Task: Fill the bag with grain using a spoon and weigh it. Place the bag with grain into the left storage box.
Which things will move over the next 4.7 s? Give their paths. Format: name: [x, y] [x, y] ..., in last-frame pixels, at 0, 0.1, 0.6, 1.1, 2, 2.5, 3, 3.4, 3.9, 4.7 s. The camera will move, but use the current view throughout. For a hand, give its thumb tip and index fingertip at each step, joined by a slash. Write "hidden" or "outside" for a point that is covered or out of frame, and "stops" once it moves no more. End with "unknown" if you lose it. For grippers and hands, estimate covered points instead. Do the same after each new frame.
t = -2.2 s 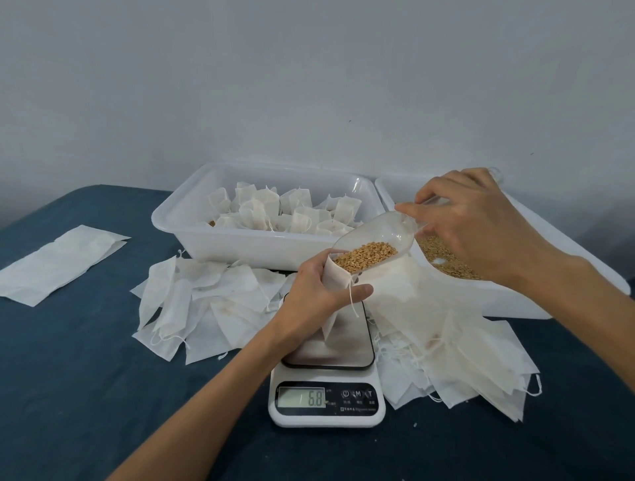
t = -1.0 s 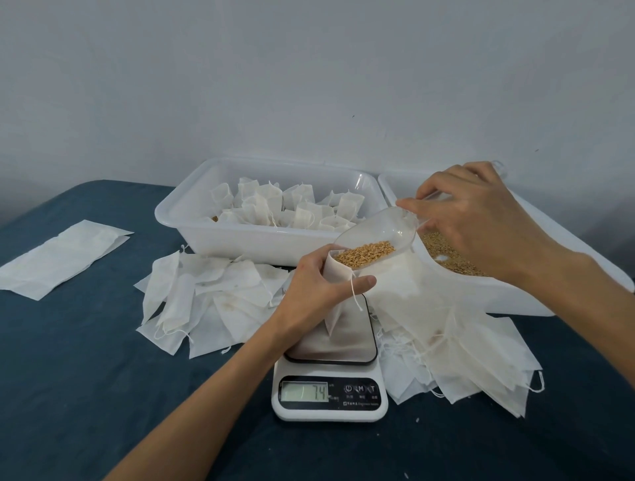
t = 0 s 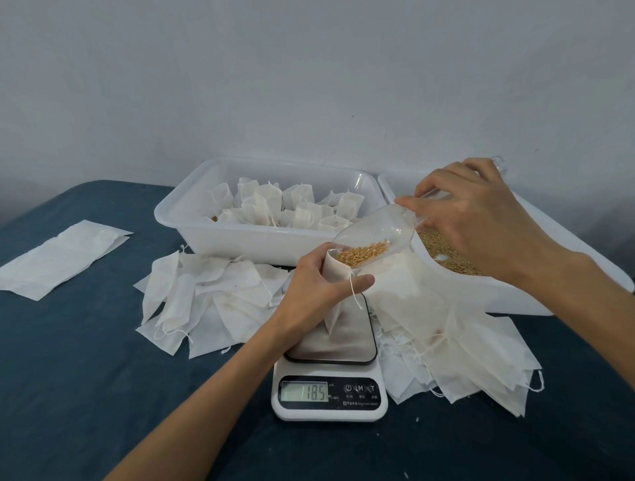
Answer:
clear plastic scoop: [382, 234] [382, 234] [381, 233] [381, 232] [452, 228] [475, 248] [500, 270] stops
white drawstring bag: [336, 288] [336, 287] [335, 288] [335, 288] [337, 285] [214, 169] [213, 195] hidden hidden hidden
white drawstring bag: hidden hidden hidden hidden hidden hidden hidden [417, 322] [408, 295] [368, 254]
left hand: [372, 278]/[356, 254] [371, 278]/[356, 254] [370, 280]/[355, 254] [370, 279]/[354, 252] [342, 250]/[356, 257] [207, 147]/[226, 148] [192, 193]/[199, 183] [418, 330]/[427, 302] [403, 275]/[408, 282] [372, 263]/[365, 270]
right hand: [431, 215]/[406, 199] [434, 215]/[407, 200] [434, 213]/[407, 200] [429, 215]/[405, 199] [468, 247]/[481, 244] [438, 217]/[441, 210] [431, 217]/[426, 215] [441, 213]/[435, 210] [445, 209]/[437, 206] [369, 253]/[374, 248]

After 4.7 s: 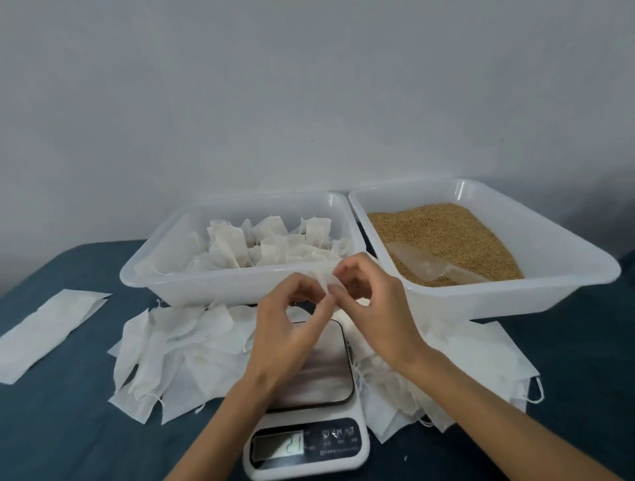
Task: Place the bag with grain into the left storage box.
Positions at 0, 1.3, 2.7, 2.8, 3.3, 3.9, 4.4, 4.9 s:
clear plastic scoop: [427, 264] [427, 264] [427, 264] [427, 264] [427, 264] [427, 264] [436, 246] [428, 251]
white drawstring bag: [327, 285] [320, 275] [316, 296] [314, 298] [312, 301] [310, 328] [309, 322] [308, 318]
left hand: [331, 294]/[326, 302] [298, 281]/[302, 269] [296, 280]/[300, 273] [297, 281]/[301, 275] [325, 282]/[309, 253] [341, 310]/[327, 286] stops
right hand: [329, 282]/[333, 277] [341, 267]/[348, 294] [371, 245]/[335, 290] [366, 254]/[327, 286] [364, 246]/[318, 281] [430, 258]/[438, 241] [455, 257]/[468, 260] [460, 246]/[456, 245]

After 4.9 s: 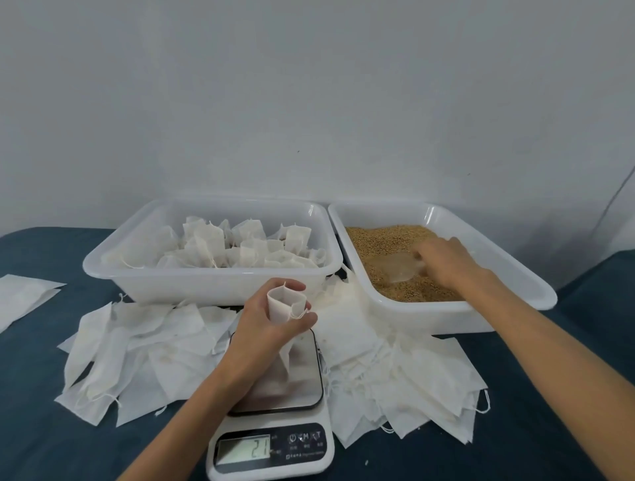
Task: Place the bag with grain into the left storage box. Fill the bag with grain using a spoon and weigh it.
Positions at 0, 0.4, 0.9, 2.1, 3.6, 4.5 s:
clear plastic scoop: [399, 268] [395, 275] [388, 243] [338, 271] [319, 276] [317, 278]
right hand: [427, 266]/[424, 265] [424, 273]/[420, 275] [409, 250]/[404, 244] [360, 261]/[351, 243] [346, 260]/[335, 240] [342, 261]/[329, 237]

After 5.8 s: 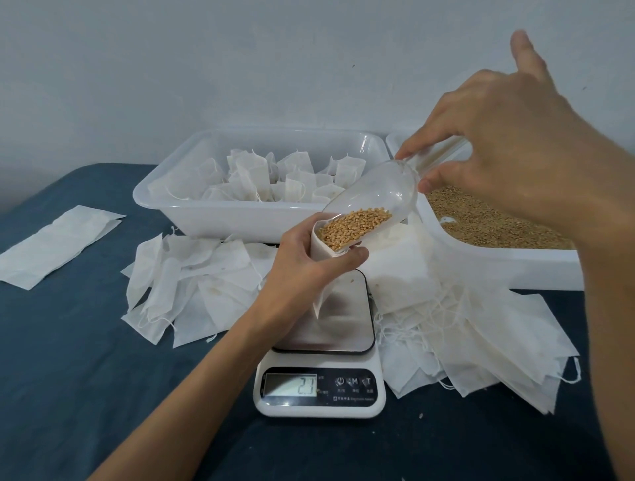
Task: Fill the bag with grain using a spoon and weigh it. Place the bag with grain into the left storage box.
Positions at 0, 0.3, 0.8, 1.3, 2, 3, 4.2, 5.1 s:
clear plastic scoop: [375, 201] [374, 202] [375, 200] [375, 199] [425, 169] [469, 224] stops
white drawstring bag: [328, 264] [328, 264] [328, 264] [327, 262] [324, 265] [243, 186] [260, 195] [260, 195]
white drawstring bag: hidden hidden hidden hidden hidden hidden [402, 285] [370, 251]
left hand: [361, 254]/[353, 229] [361, 255]/[351, 225] [361, 258]/[350, 226] [361, 255]/[347, 224] [356, 249]/[349, 227] [241, 156]/[259, 160] [396, 283]/[392, 287] [353, 248]/[362, 249]
right hand: [412, 180]/[397, 150] [410, 182]/[395, 152] [412, 180]/[400, 152] [410, 181]/[399, 151] [451, 194]/[455, 174] [416, 215]/[415, 199] [405, 216]/[405, 202] [387, 248]/[393, 242]

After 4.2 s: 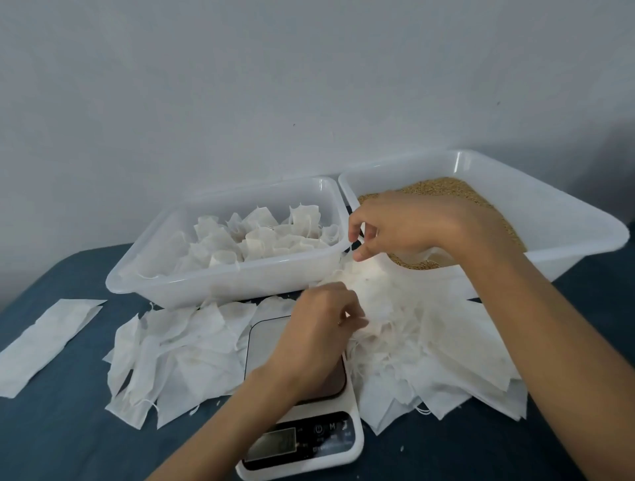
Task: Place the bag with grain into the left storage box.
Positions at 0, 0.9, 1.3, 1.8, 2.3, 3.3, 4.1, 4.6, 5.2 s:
clear plastic scoop: [422, 257] [422, 257] [422, 257] [422, 257] [422, 257] [422, 257] [422, 257] [414, 246] [473, 201]
white drawstring bag: [365, 319] [324, 296] [317, 298] [319, 311] [328, 282] [313, 288] [322, 312] [304, 299] [293, 314]
left hand: [360, 318]/[356, 323] [310, 295]/[316, 295] [304, 289]/[308, 284] [311, 293]/[319, 288] [295, 294]/[301, 289] [281, 291]/[289, 278] [331, 322]/[320, 267] [322, 314]/[319, 288] [322, 302]/[315, 290]
right hand: [351, 256]/[352, 241] [338, 290]/[340, 285] [330, 293]/[341, 288] [321, 295]/[320, 289] [352, 267]/[355, 270] [326, 293]/[340, 318] [349, 270]/[321, 290] [423, 260]/[440, 244] [497, 213]/[511, 203]

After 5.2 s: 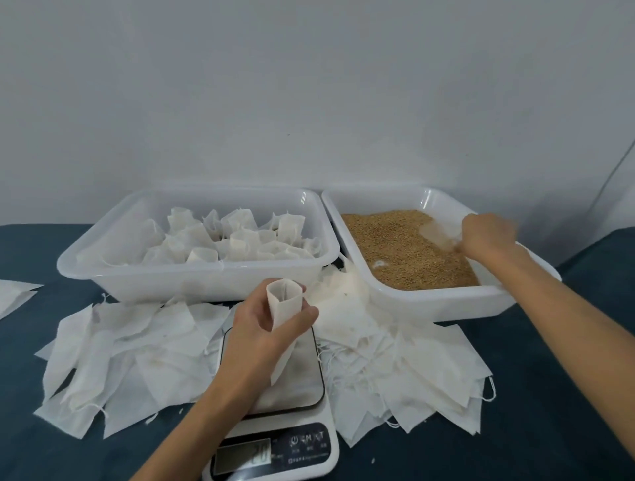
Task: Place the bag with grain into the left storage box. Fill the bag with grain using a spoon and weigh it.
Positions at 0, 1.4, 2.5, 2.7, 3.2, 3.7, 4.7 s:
clear plastic scoop: [443, 235] [404, 238] [378, 230] [344, 248] [330, 264] [326, 265] [325, 262]
right hand: [460, 249]/[473, 241] [424, 251]/[432, 250] [396, 242]/[396, 238] [367, 253]/[357, 244] [357, 249]/[344, 233] [351, 248]/[336, 227] [354, 239]/[340, 219]

